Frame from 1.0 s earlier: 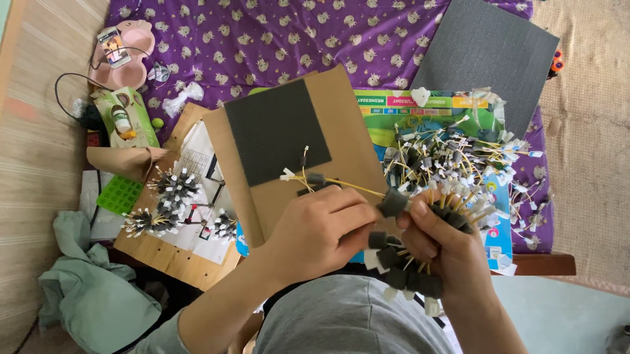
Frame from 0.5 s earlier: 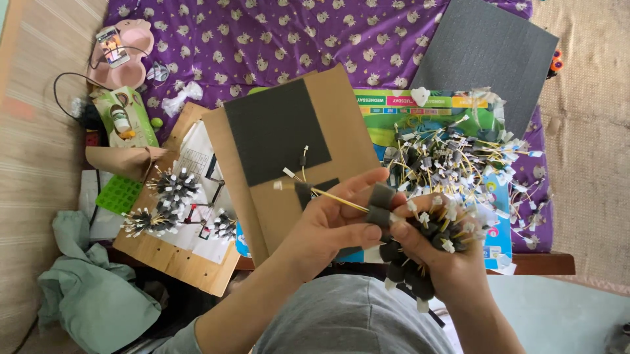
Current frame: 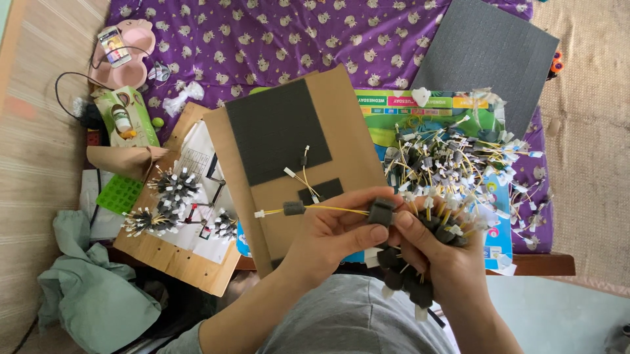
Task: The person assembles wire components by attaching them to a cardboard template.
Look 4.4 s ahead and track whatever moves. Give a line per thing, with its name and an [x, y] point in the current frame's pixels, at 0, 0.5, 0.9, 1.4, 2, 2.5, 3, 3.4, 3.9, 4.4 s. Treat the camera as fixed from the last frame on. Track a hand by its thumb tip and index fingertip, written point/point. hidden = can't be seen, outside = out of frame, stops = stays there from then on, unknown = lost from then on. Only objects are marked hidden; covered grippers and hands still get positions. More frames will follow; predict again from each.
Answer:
bundle of foam-wrapped wires: [428, 246] [421, 240] [413, 235] [392, 241] [382, 240] [378, 246] [376, 247] [393, 237] [408, 237] [409, 238]
yellow wire with white connectors and foam: [335, 208] [394, 215] hidden hidden hidden hidden hidden hidden hidden hidden
yellow wire with white connectors and foam: [305, 175] [305, 175] [305, 175] [305, 177] [322, 179] [328, 216] [337, 219] [353, 195] [361, 163] [362, 169]
black foam strip: hidden hidden hidden [298, 263] [298, 263] [291, 257] [282, 251] [317, 212] [379, 198] [374, 215]
left hand: [383, 234]/[391, 195] [382, 236]/[378, 253] [366, 237]/[362, 251] [317, 193]/[311, 196] [327, 176]/[326, 179] [313, 263]/[308, 244] [233, 220]/[247, 223] [312, 216]/[314, 177] [372, 202]/[361, 189] [376, 199]/[344, 206]
right hand: [404, 214]/[407, 210] [411, 203]/[401, 184] [393, 211]/[394, 197] [365, 214]/[366, 222] [355, 214]/[357, 215] [350, 231]/[359, 242] [350, 232]/[351, 236] [374, 206]/[366, 202] [390, 208]/[387, 205] [378, 216]/[389, 222]

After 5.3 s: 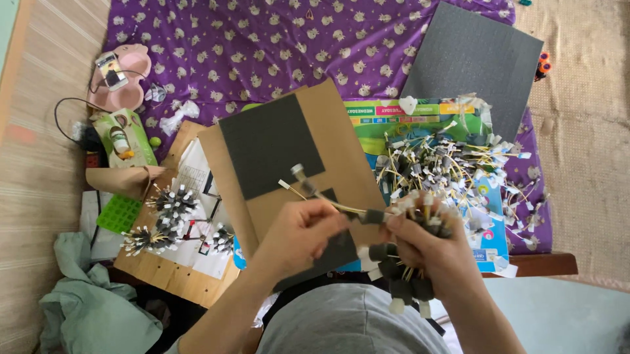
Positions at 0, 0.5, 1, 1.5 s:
bundle of foam-wrapped wires: [415, 248] [412, 271] [410, 263] [417, 248]
yellow wire with white connectors and foam: [340, 206] [321, 261] [328, 246] [350, 196]
black foam strip: [371, 216] [360, 237] [364, 229] [376, 224]
left hand: [347, 218]/[340, 234] [346, 201]/[363, 200] [353, 219]/[365, 206] [351, 245]/[365, 248]
right hand: [391, 218]/[395, 224] [381, 256]/[383, 253] [379, 238]/[394, 245] [398, 215]/[410, 238]

